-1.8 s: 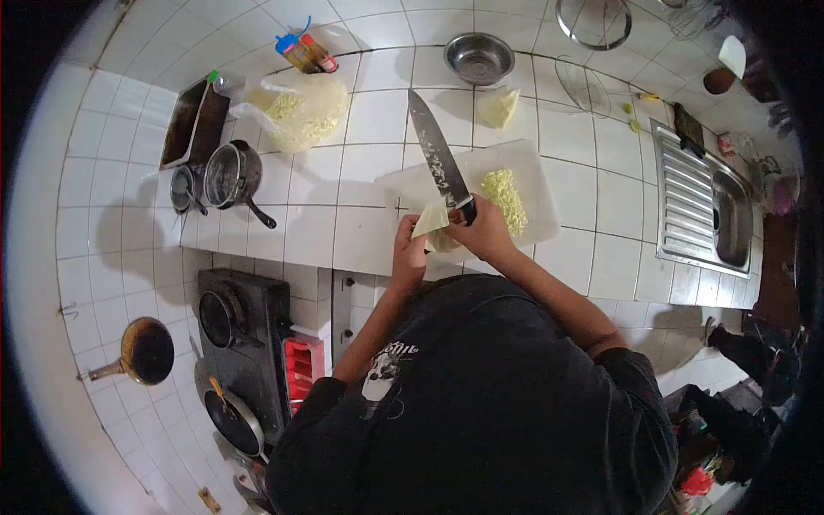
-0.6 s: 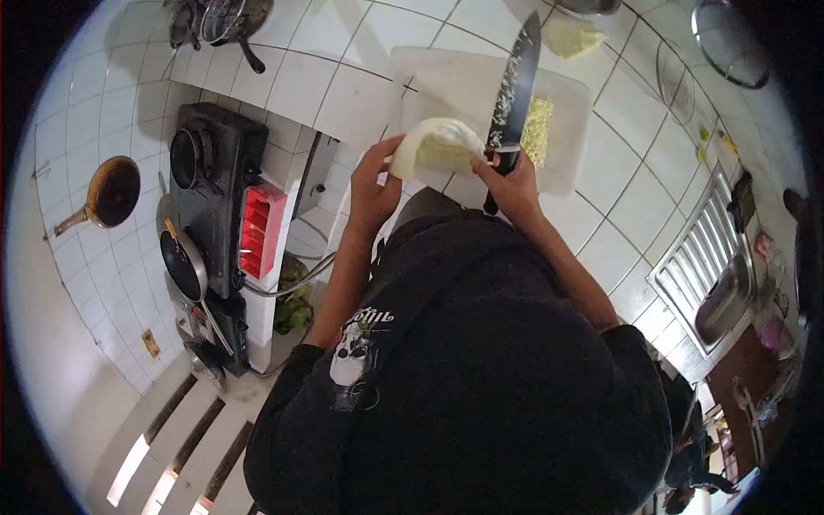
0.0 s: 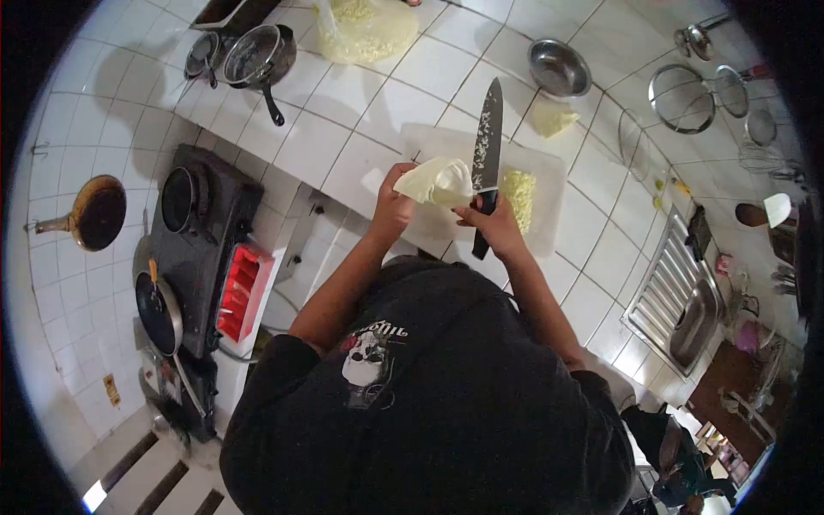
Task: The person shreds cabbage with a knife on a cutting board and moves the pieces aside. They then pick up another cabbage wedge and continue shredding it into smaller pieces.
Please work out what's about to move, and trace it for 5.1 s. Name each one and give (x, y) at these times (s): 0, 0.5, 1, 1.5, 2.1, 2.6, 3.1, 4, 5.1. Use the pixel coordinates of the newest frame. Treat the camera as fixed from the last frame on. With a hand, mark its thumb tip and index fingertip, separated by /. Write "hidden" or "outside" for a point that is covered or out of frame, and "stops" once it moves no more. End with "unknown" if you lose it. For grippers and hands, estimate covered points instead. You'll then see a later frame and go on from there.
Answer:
large kitchen knife with black handle: (487, 161) (507, 145) (524, 150) (477, 171) (469, 205) (489, 215) (476, 201) (443, 177) (423, 168)
large pale cabbage wedge: (436, 183) (448, 180) (458, 165) (441, 163) (457, 179) (444, 192) (462, 226) (414, 208) (414, 211)
left hand: (424, 183)/(425, 169) (435, 165)/(439, 162) (446, 181)/(453, 171) (439, 177)/(446, 168) (449, 202)/(455, 201) (425, 210)/(432, 207) (438, 252)/(454, 234) (408, 219)/(410, 214) (407, 221)/(412, 219)
right hand: (458, 205)/(472, 202) (470, 182)/(486, 177) (484, 166)/(495, 177) (493, 202)/(509, 208) (500, 218)/(513, 218) (515, 234)/(527, 237) (505, 233)/(519, 235) (459, 204)/(472, 213) (435, 204)/(446, 209)

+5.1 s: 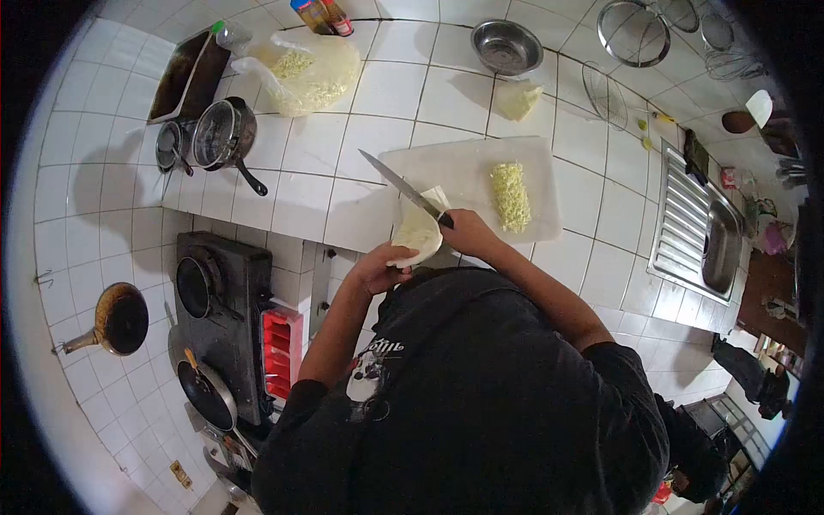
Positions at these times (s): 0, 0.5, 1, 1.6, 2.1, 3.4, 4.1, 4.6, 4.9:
large kitchen knife with black handle: (411, 192) (412, 192) (439, 173) (519, 178) (519, 180) (487, 190) (484, 194) (487, 190) (484, 188)
large pale cabbage wedge: (416, 237) (415, 236) (377, 212) (377, 140) stops
small cabbage slice: (435, 198) (435, 198) (435, 198) (435, 198) (455, 194) (474, 204) stops
left hand: (412, 249)/(417, 245) (411, 247)/(413, 244) (380, 223)/(376, 211) (400, 181)/(384, 154) (463, 199)/(464, 188) (468, 219)/(476, 205) stops
right hand: (434, 223)/(446, 224) (434, 220)/(444, 225) (449, 210)/(465, 219) (509, 210)/(515, 226) (512, 217)/(518, 234) (503, 221)/(507, 232) stops

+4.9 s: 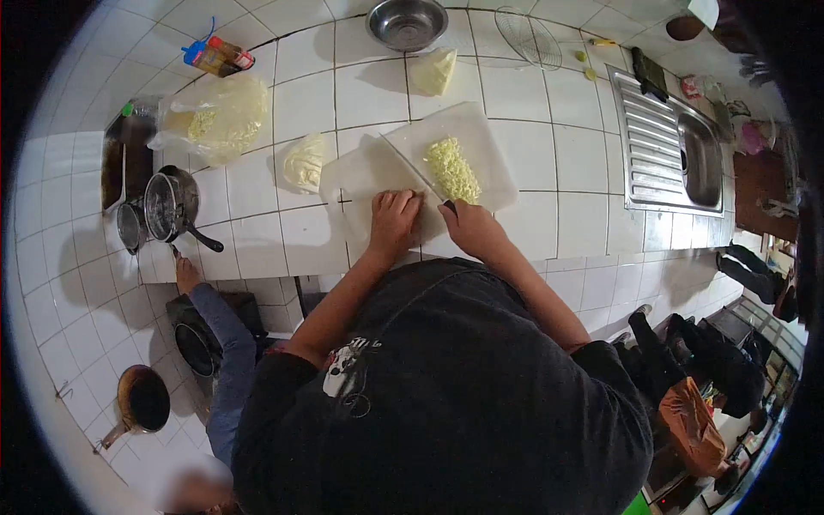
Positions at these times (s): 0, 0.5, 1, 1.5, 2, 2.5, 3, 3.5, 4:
large kitchen knife with black handle: (421, 176) (439, 174) (496, 183) (509, 181) (502, 171) (496, 167) (499, 170) (493, 167) (505, 178)
small cabbage slice: (415, 194) (431, 193) (468, 192) (496, 189) (493, 185) (487, 188) (493, 190) (485, 185) (486, 182)
left hand: (416, 211)/(420, 193) (432, 206)/(435, 193) (463, 206)/(470, 192) (486, 203)/(497, 187) (487, 204)/(492, 191) (481, 203)/(485, 193) (487, 205)/(491, 192) (479, 199)/(484, 185) (482, 190)/(486, 181)
right hand: (444, 205)/(456, 211) (460, 205)/(472, 212) (511, 216)/(516, 221) (528, 226)/(524, 193) (525, 218)/(519, 183) (514, 210)/(509, 175) (518, 210)/(513, 175) (512, 205)/(506, 171) (529, 218)/(519, 184)

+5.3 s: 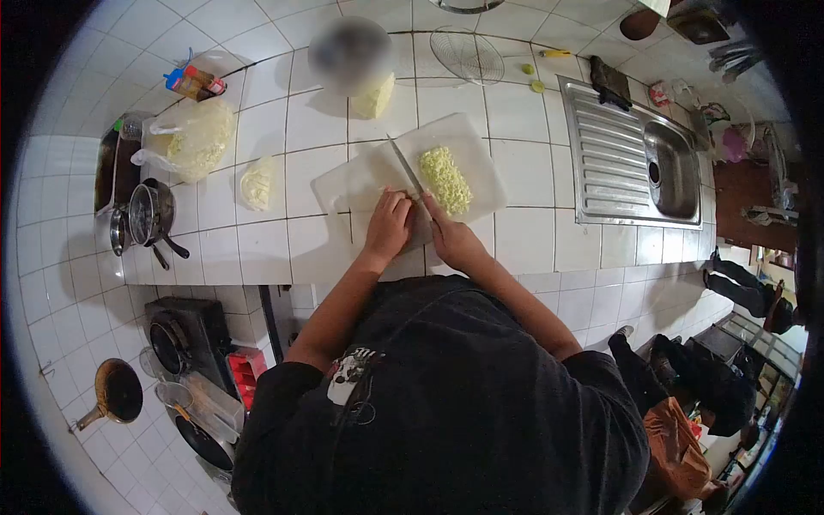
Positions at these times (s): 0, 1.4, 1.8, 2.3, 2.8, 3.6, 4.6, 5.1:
large kitchen knife with black handle: (415, 180) (409, 191) (391, 190) (382, 202) (369, 197) (381, 198) (343, 199) (331, 195)
small cabbage slice: (406, 194) (397, 197) (384, 202) (368, 211) (367, 212) (362, 213) (338, 210) (330, 208)
left hand: (407, 212)/(409, 199) (405, 209)/(403, 199) (396, 212)/(393, 206) (381, 224)/(375, 213) (379, 223)/(375, 213) (372, 221)/(366, 212) (350, 223)/(344, 212) (341, 221)/(333, 209)
right hand: (434, 224)/(431, 190) (433, 229)/(424, 195) (420, 227)/(409, 192) (413, 236)/(396, 206) (398, 227)/(384, 195) (410, 227)/(395, 197) (373, 235)/(359, 206) (362, 230)/(346, 197)

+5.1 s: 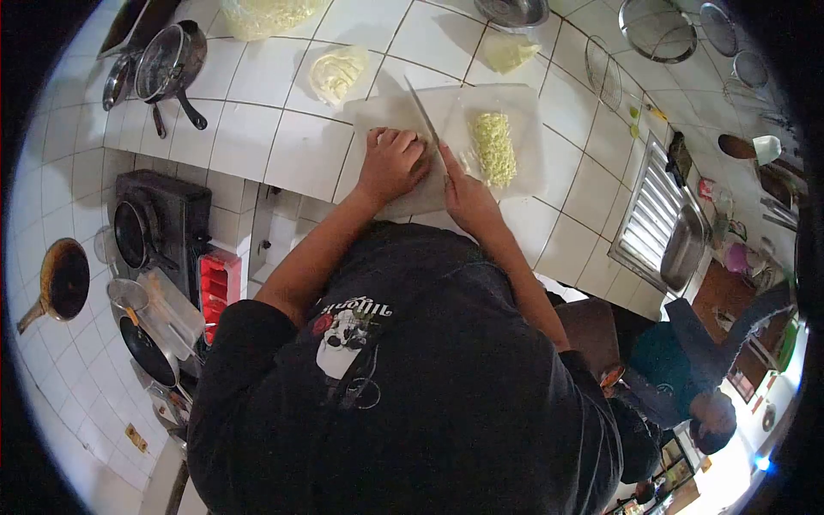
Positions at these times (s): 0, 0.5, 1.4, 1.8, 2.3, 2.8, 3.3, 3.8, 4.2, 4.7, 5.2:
large kitchen knife with black handle: (430, 127) (438, 135) (478, 145) (503, 156) (505, 164) (491, 141) (495, 146) (493, 150) (489, 145) (491, 166) (478, 151)
small cabbage slice: (420, 139) (421, 140) (437, 144) (473, 147) (474, 148) (469, 147) (467, 147) (468, 146) (464, 148) (457, 152) (457, 151)
left hand: (425, 158)/(424, 142) (423, 160)/(420, 146) (430, 161)/(437, 150) (461, 166)/(475, 156) (462, 167)/(476, 156) (459, 164)/(473, 155) (453, 160)/(465, 147) (463, 164)/(469, 153) (459, 168)/(467, 156) stops
right hand: (448, 178)/(447, 138) (459, 187)/(455, 142) (486, 195)/(490, 161) (504, 210)/(514, 173) (505, 214)/(517, 174) (487, 192)/(500, 157) (493, 192)/(506, 157) (493, 198)/(506, 157) (492, 195)/(500, 154) (503, 215)/(505, 177) (479, 207)/(488, 168)

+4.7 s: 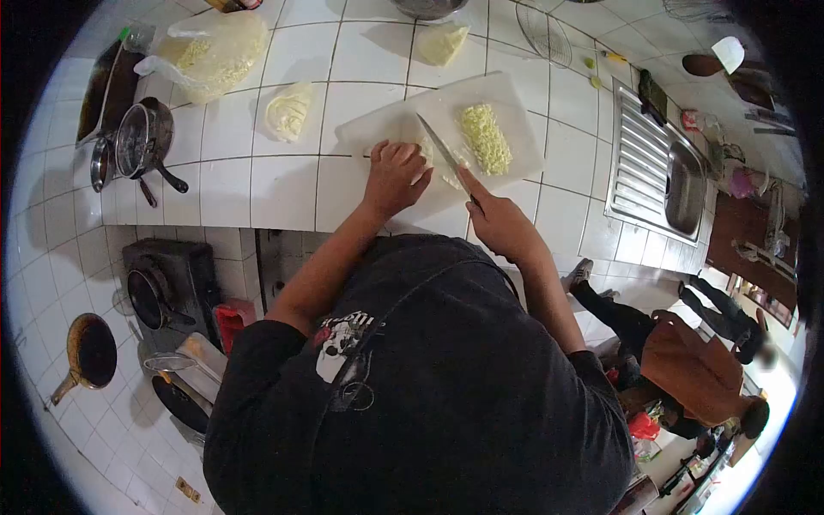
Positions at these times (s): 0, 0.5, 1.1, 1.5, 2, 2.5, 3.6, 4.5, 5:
large kitchen knife with black handle: (448, 157) (435, 146) (439, 148) (438, 148) (444, 149) (460, 152) (430, 153) (441, 141) (442, 160)
small cabbage slice: (417, 153) (417, 153) (417, 150) (419, 151) (407, 144) (393, 150) (346, 165) (406, 139) (414, 145)
left hand: (427, 170)/(422, 160) (422, 171)/(424, 154) (417, 170)/(421, 154) (418, 169)/(420, 153) (405, 162)/(407, 145) (390, 166)/(387, 152) (347, 162)/(342, 169) (405, 150)/(402, 124) (412, 155)/(416, 139)
right hand: (472, 202)/(465, 164) (452, 200)/(450, 160) (460, 195)/(457, 152) (456, 194)/(456, 150) (459, 194)/(461, 156) (476, 196)/(474, 163) (443, 194)/(445, 159) (451, 181)/(455, 144) (462, 203)/(457, 162)

